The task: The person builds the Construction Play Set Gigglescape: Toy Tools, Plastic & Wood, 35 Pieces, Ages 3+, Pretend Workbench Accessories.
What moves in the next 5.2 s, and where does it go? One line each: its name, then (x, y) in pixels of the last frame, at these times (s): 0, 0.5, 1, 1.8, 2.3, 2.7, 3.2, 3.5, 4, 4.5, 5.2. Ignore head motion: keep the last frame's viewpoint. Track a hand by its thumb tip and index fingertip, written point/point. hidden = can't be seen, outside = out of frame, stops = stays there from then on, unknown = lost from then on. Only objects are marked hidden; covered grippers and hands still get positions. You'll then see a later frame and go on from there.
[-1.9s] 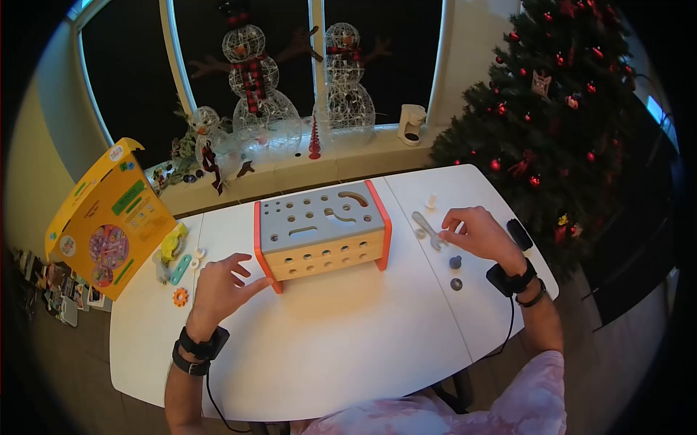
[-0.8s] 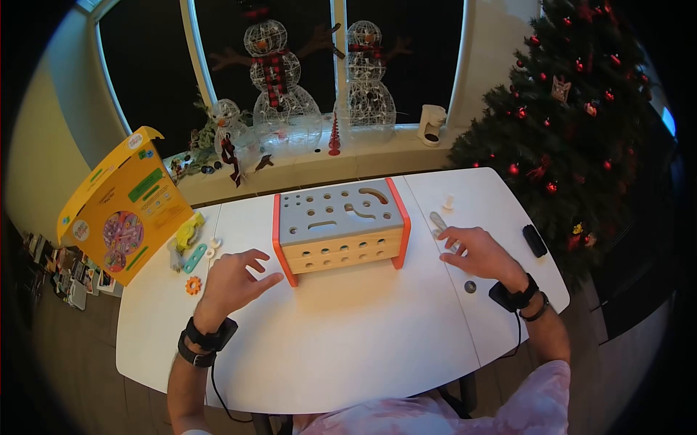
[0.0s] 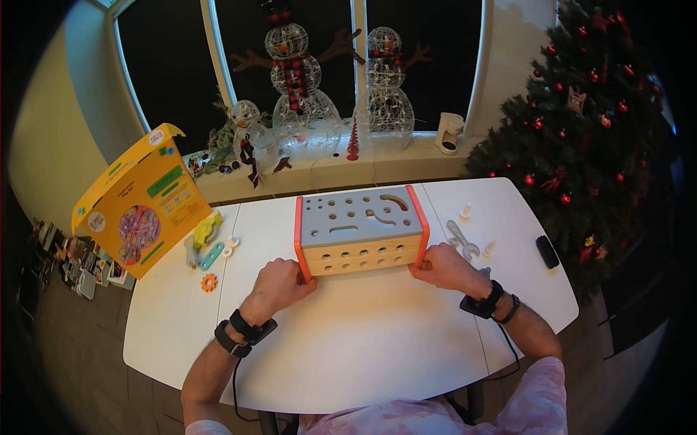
wooden toy workbench with red ends: (362, 231) (363, 232) (360, 233) (360, 233) (360, 233) (360, 233) (360, 233) (360, 233) (360, 233) (360, 233) (362, 216)
left hand: (312, 279)/(300, 282) (316, 282)/(298, 281) (323, 261)/(304, 203) (335, 250)/(313, 207) (353, 254)/(328, 192) (351, 252)/(329, 189) (344, 234)/(316, 174) (291, 262)/(260, 206) (267, 279)/(254, 253) (305, 292)/(288, 277) (309, 251)/(305, 252)
right hand: (415, 264)/(429, 271) (414, 268)/(433, 271) (428, 241)/(436, 226) (421, 240)/(417, 205) (379, 250)/(379, 191) (381, 249)/(380, 190) (385, 246)/(385, 188) (447, 250)/(444, 218) (500, 249)/(494, 245) (431, 280)/(444, 278) (424, 240)/(427, 245)

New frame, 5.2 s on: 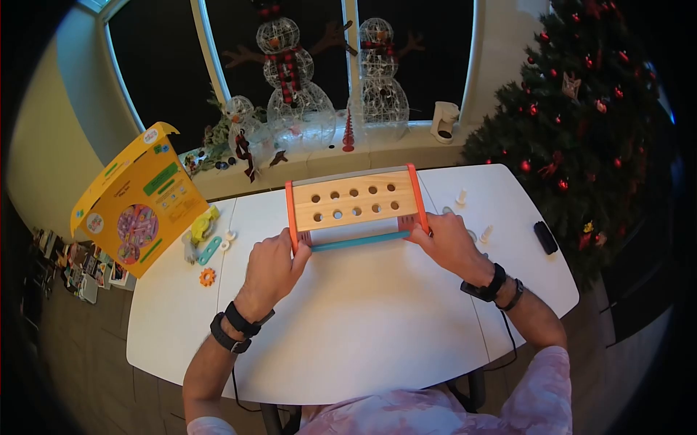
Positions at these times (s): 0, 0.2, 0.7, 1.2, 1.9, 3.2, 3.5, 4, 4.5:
wooden toy workbench with red ends: (356, 204) (358, 212) (368, 210) stops
left hand: (303, 241)/(300, 242) (302, 227)/(298, 235) (313, 200)/(304, 217) (318, 191)/(302, 212) (174, 212)/(172, 234) (209, 241)/(202, 243) (229, 246)/(219, 246) (201, 242)/(193, 243) (200, 251)/(193, 249)
right hand: (419, 226)/(422, 231) (424, 211)/(424, 228) (424, 187)/(436, 210) (423, 177)/(435, 203) (449, 215)/(458, 214) (450, 228)/(450, 219) (455, 215)/(456, 210) (459, 231)/(461, 227) (453, 202)/(465, 206)

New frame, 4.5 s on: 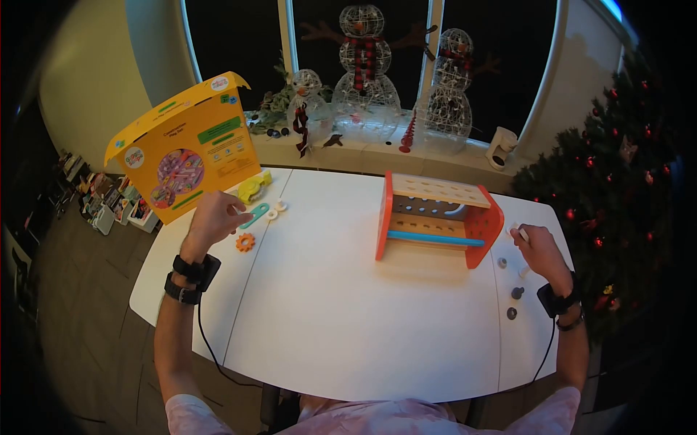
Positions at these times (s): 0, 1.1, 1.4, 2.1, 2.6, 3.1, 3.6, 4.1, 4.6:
gray toy wrench: (523, 234) (495, 255) (542, 228) (530, 285) (523, 287) (507, 289) (502, 292) (466, 278) (465, 274)
left hand: (249, 214)/(242, 211) (275, 210)/(268, 206) (267, 210)/(261, 207) (249, 214)/(245, 208) (251, 210)/(245, 203) (256, 213)/(253, 206) (266, 218)/(265, 207) stops
right hand: (512, 232)/(519, 239) (509, 254)/(493, 250) (545, 240)/(538, 233) (526, 298)/(529, 293) (516, 297)/(524, 296) (500, 298)/(509, 298) (495, 304)/(500, 302) (481, 282)/(456, 284) (480, 282)/(454, 280)

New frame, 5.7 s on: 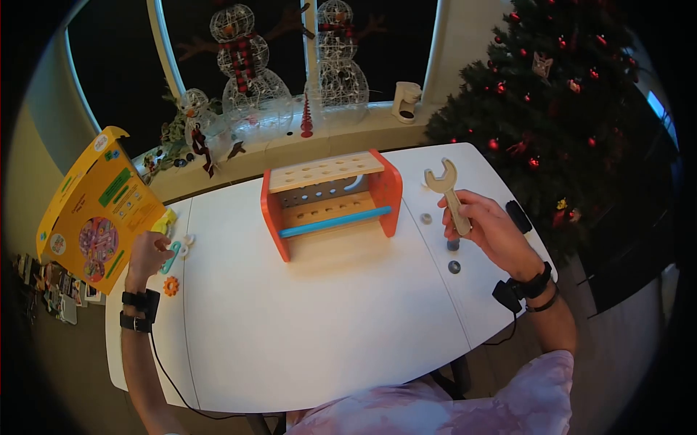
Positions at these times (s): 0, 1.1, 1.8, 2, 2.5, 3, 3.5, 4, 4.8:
gray toy wrench: (450, 197) (465, 201) (438, 221) (401, 233) (305, 272) (303, 275) (308, 279) (299, 294) (319, 273)
white toy nut: (184, 251) (184, 251) (200, 250) (207, 250) (269, 282) (271, 281) (278, 280) (278, 270) (306, 248)
left hand: (173, 253)/(168, 243) (175, 252)/(170, 243) (183, 252)/(176, 251) (201, 248)/(207, 245) (258, 291)/(273, 266) (260, 289)/(272, 265) (266, 291)/(271, 265) (271, 267)/(263, 268) (191, 240)/(184, 232)
right hand: (463, 203)/(441, 203) (472, 206)/(459, 210) (449, 229)/(433, 235) (417, 242)/(400, 243) (331, 276)/(316, 255) (330, 282)/(311, 261) (327, 290)/(308, 267) (309, 299)/(294, 298) (330, 281)/(315, 279)

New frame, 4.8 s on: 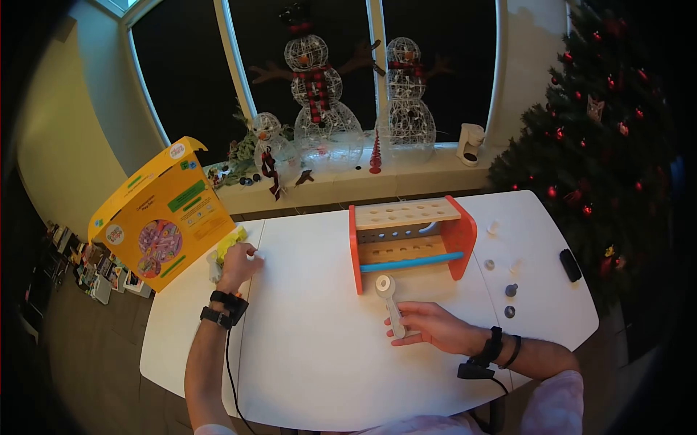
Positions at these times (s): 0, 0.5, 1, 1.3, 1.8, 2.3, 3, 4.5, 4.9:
gray toy wrench: (392, 308) (381, 278) (371, 264) stops
white toy nut: (383, 284) (377, 253) hidden hidden hidden hidden hidden hidden hidden
white toy bolt: (258, 258) (303, 246) (341, 247) stops
left hand: (259, 259)/(253, 251) (305, 252)/(302, 243) (344, 254)/(344, 240) (342, 253)/(346, 239) (343, 249)/(346, 239) (344, 247)/(346, 245) (345, 244)/(347, 244) (345, 238)/(347, 243) (342, 249)/(341, 238)
right hand: (402, 316)/(387, 312) (386, 284)/(376, 282) (371, 275)/(364, 267) (368, 272)/(363, 266) (367, 270)/(361, 264) (365, 271)/(360, 266) (365, 271)/(359, 271) stops

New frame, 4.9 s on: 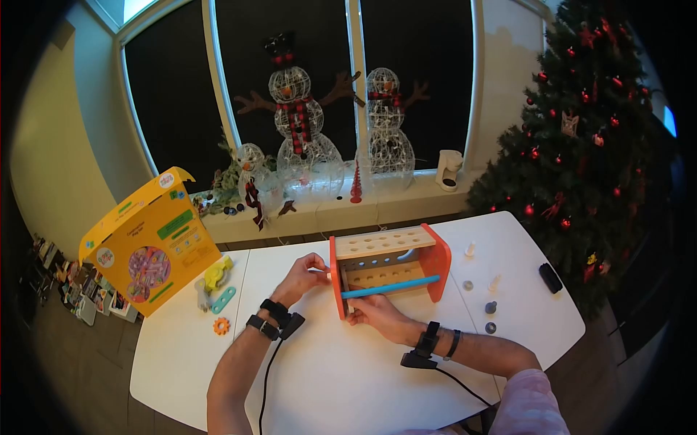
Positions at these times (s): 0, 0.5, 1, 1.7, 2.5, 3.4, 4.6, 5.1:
gray toy wrench: (347, 288) (346, 287) (345, 287) (345, 287) (345, 286) (345, 287) (485, 274) (496, 284)
left hand: (324, 277)/(324, 267) (327, 276)/(330, 272) (328, 274)/(331, 268) (324, 272)/(327, 263) (325, 277)/(327, 266) (328, 273)/(326, 262) (296, 258)/(285, 231) (343, 284)/(343, 258)
right hand: (349, 297)/(341, 299) (348, 298)/(340, 300) (348, 296)/(339, 297) (349, 296)/(341, 298) (348, 297)/(340, 300) (347, 297)/(340, 298) (488, 303)/(485, 290) (504, 307)/(503, 295)

